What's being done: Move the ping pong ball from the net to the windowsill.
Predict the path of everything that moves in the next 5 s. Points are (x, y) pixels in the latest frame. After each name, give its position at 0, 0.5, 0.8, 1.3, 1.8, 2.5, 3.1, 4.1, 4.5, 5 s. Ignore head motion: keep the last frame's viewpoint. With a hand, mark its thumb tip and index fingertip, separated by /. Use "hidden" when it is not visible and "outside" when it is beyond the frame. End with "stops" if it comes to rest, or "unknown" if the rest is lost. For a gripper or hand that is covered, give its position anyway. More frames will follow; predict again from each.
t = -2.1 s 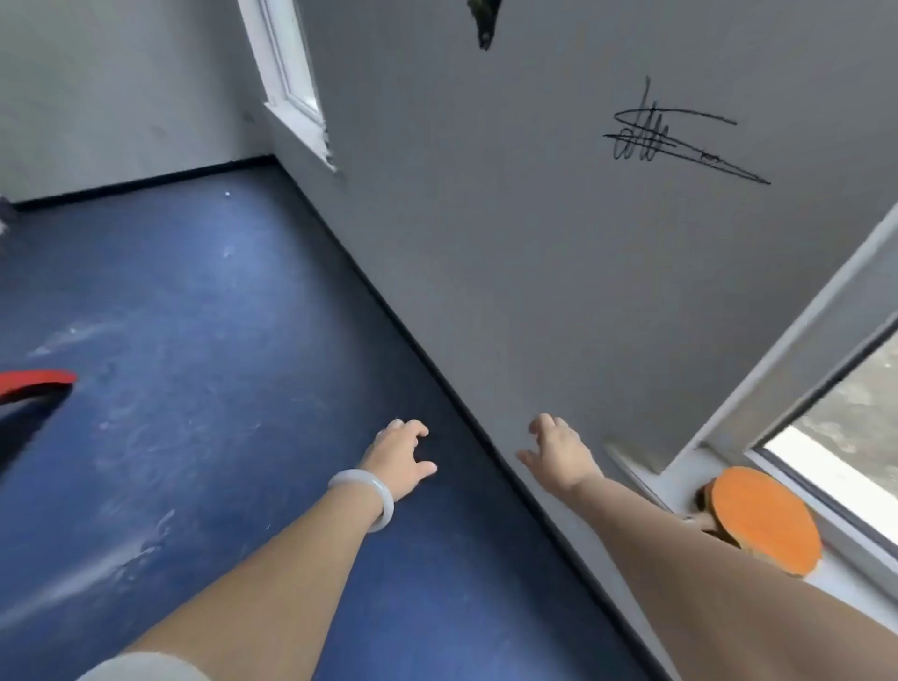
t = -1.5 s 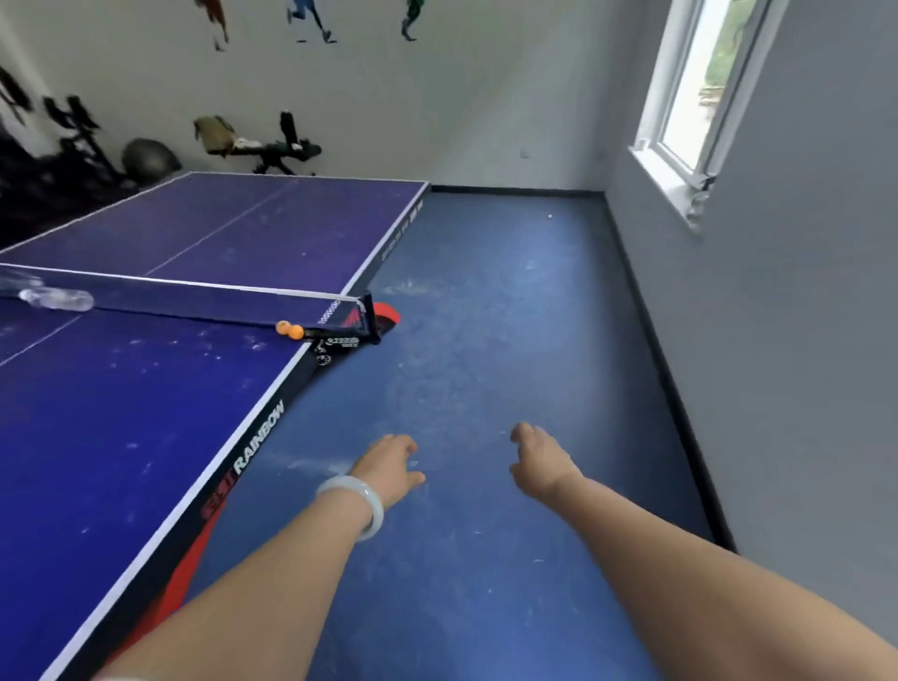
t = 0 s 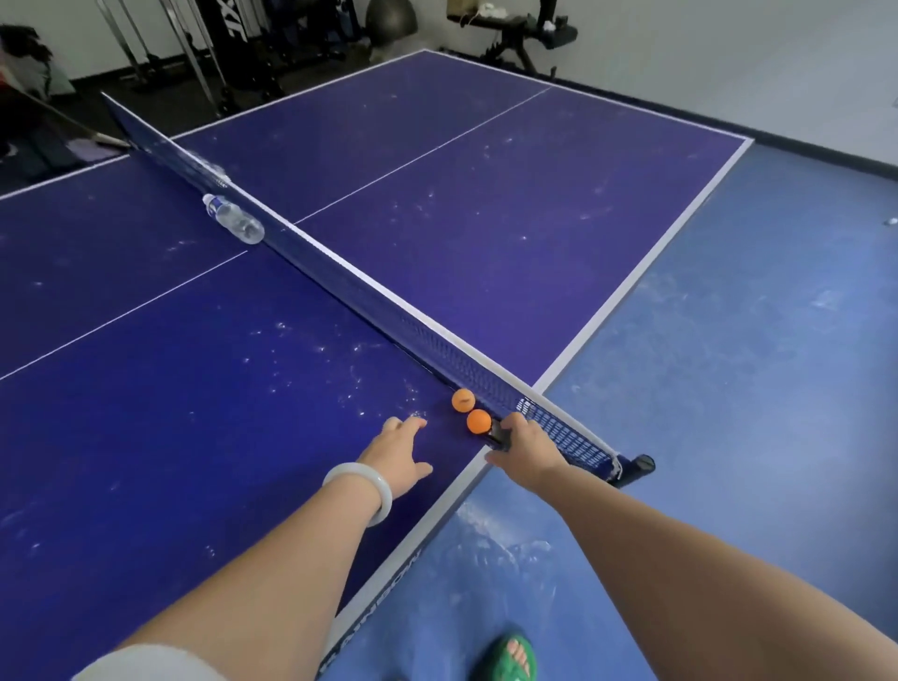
orange ping pong ball: (463, 402) (466, 401) (456, 415) (480, 451) outside hidden hidden hidden hidden hidden
orange ping pong ball: (478, 421) (478, 422) (480, 423) (521, 469) outside hidden hidden hidden hidden hidden
left hand: (427, 460)/(424, 420) (453, 418)/(473, 387) (451, 420)/(463, 404) (484, 460)/(490, 438) outside/(654, 678) unknown
right hand: (488, 453)/(505, 428) (471, 431)/(487, 406) (468, 432)/(484, 410) (506, 477)/(525, 466) outside unknown

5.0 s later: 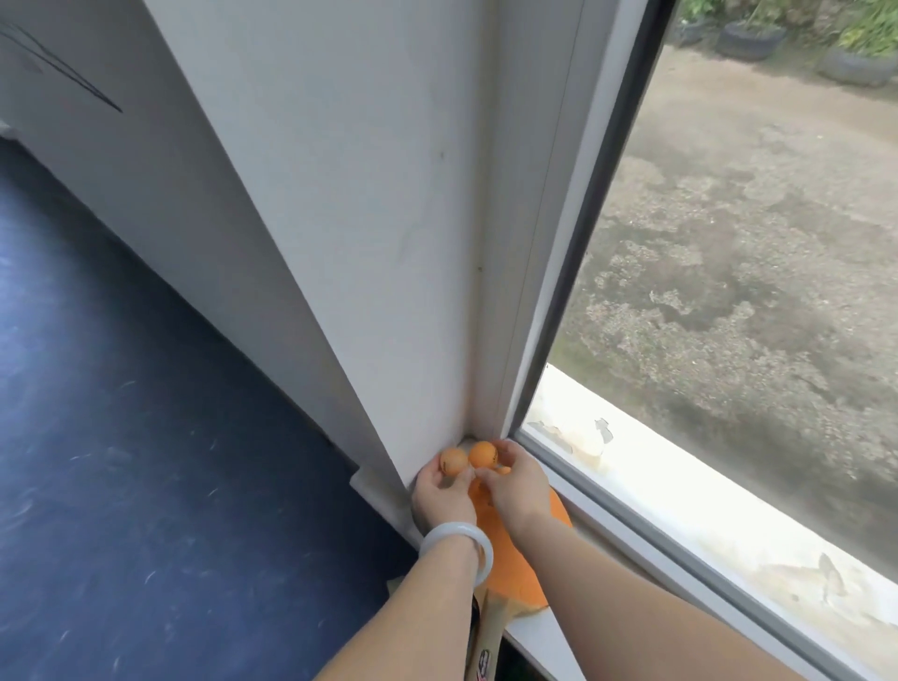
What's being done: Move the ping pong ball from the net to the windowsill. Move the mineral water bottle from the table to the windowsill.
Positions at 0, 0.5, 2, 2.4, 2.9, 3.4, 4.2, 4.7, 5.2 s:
left hand: (464, 473)/(451, 453) (472, 480)/(445, 457) (477, 491)/(451, 451) (467, 509)/(451, 462) (399, 557)/(396, 507) outside outside outside unknown
right hand: (479, 467)/(487, 440) (490, 471)/(495, 442) (485, 496)/(504, 456) (479, 510)/(506, 477) (435, 553)/(449, 519) outside outside outside outside

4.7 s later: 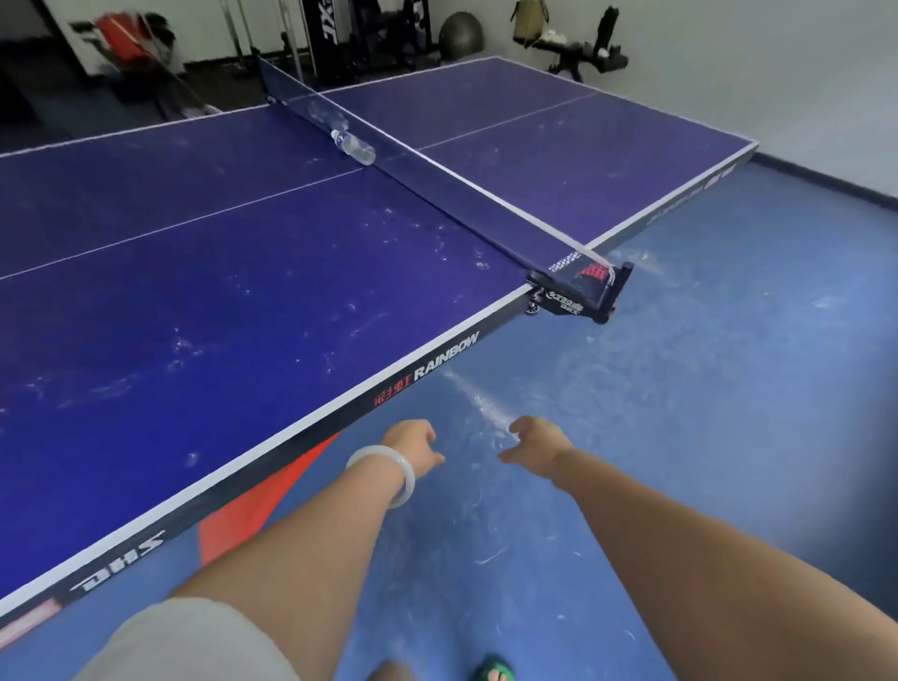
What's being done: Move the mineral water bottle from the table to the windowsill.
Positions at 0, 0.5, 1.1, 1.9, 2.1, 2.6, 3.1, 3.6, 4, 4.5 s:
clear water bottle with blue label: (354, 146) (354, 146) (354, 146) (354, 146) (354, 146) (349, 144) (361, 163) (385, 186) (396, 201) (430, 199)
left hand: (439, 456)/(429, 438) (401, 324)/(392, 318) (386, 251)/(376, 248) (357, 205)/(328, 198) (358, 205)/(326, 196) (358, 205)/(326, 194) (358, 205)/(326, 196) (361, 213)/(332, 205) (402, 263)/(356, 239) (404, 260)/(356, 238)
right hand: (503, 458)/(512, 432) (446, 324)/(454, 314) (416, 240)/(419, 237) (378, 177)/(381, 176) (354, 155)/(365, 144) (349, 157)/(361, 143) (366, 176)/(375, 161) (391, 199)/(401, 184) (401, 216)/(413, 202) (424, 209)/(435, 207)

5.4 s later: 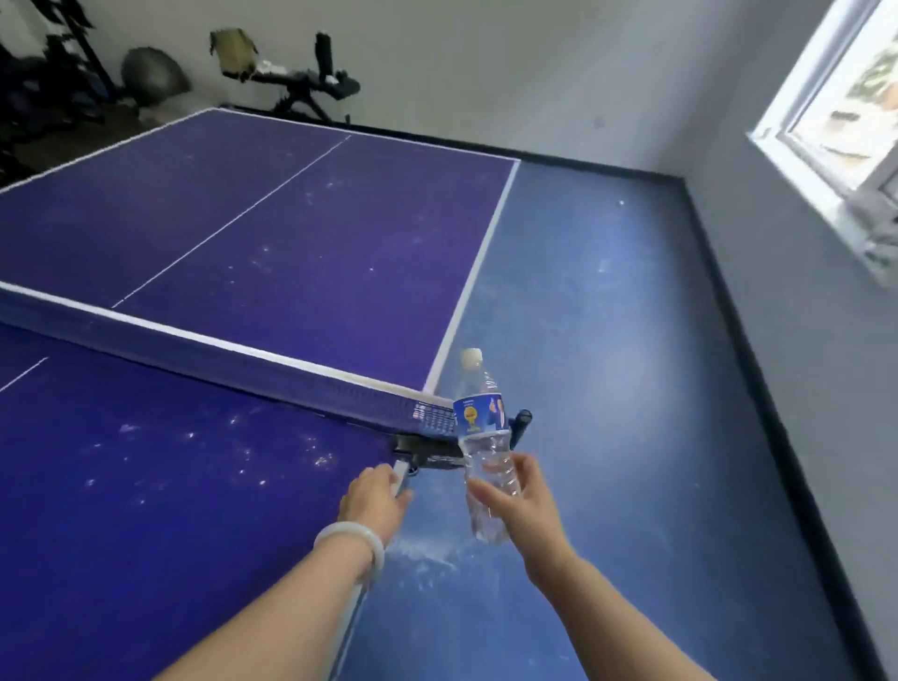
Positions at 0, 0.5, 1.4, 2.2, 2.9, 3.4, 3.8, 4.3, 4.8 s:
clear water bottle with blue label: (484, 445) outside hidden hidden hidden hidden hidden hidden hidden
left hand: (405, 489)/(395, 484) (799, 673)/(779, 651) unknown
right hand: (470, 487)/(491, 468) outside unknown

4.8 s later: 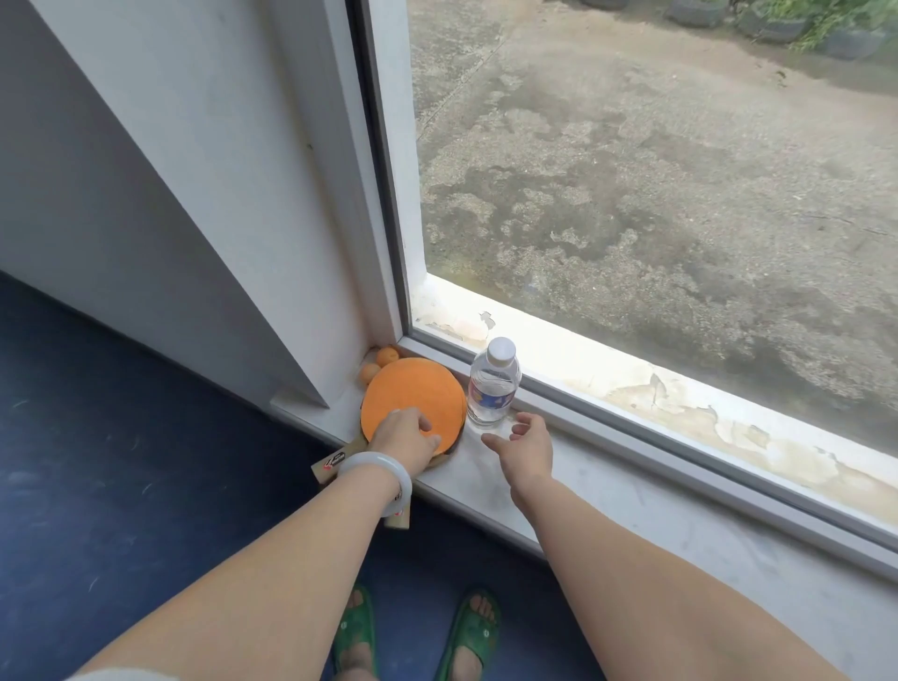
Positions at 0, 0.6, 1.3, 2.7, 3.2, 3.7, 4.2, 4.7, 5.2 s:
left hand: (435, 432)/(427, 423) (366, 478)/(357, 469) outside unknown
right hand: (483, 435)/(515, 417) (442, 464)/(458, 431) outside unknown

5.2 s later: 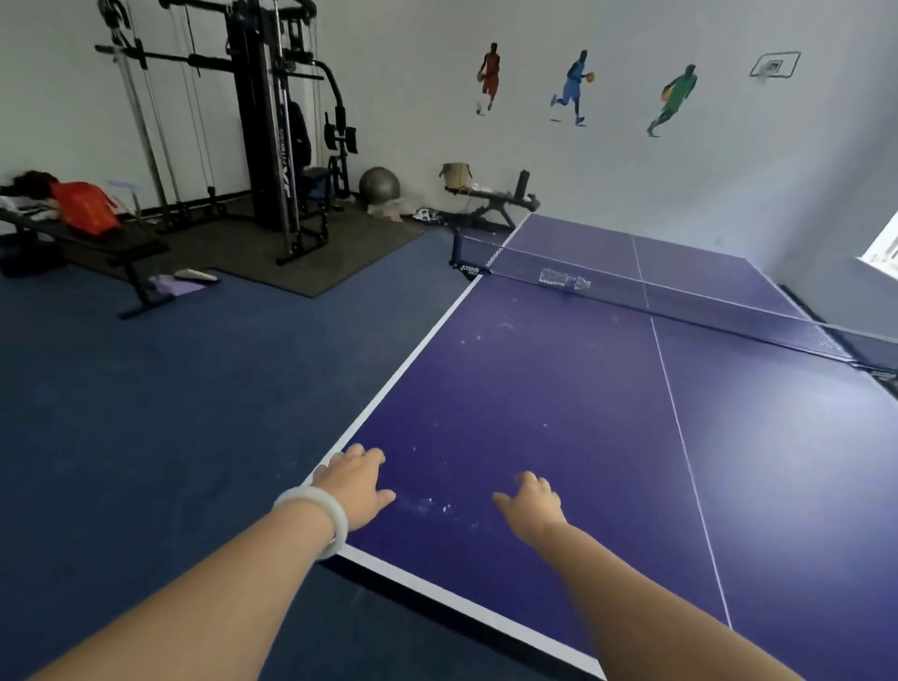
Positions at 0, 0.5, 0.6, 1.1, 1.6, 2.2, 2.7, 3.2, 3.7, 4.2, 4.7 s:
clear water bottle with blue label: (564, 281) (564, 281) (564, 281) (564, 281) (564, 281) (564, 281) (564, 281) (564, 281) (569, 280) (569, 287) (550, 263)
left hand: (394, 486)/(383, 454) (310, 355)/(308, 344) (310, 340)/(308, 330) (305, 294)/(311, 292) (364, 252)/(368, 251) (426, 219)/(431, 219) (484, 219)/(489, 220) (519, 252)/(526, 255) (534, 265)/(548, 260) (537, 248)/(548, 260) (533, 267)/(548, 264)
right hand: (498, 491)/(520, 481) (381, 374)/(403, 372) (373, 358)/(396, 361) (344, 322)/(364, 328) (392, 272)/(407, 279) (450, 235)/(462, 241) (500, 227)/(511, 231) (528, 251)/(535, 258) (560, 271)/(568, 276) (563, 277)/(563, 283) (543, 254)/(545, 258)

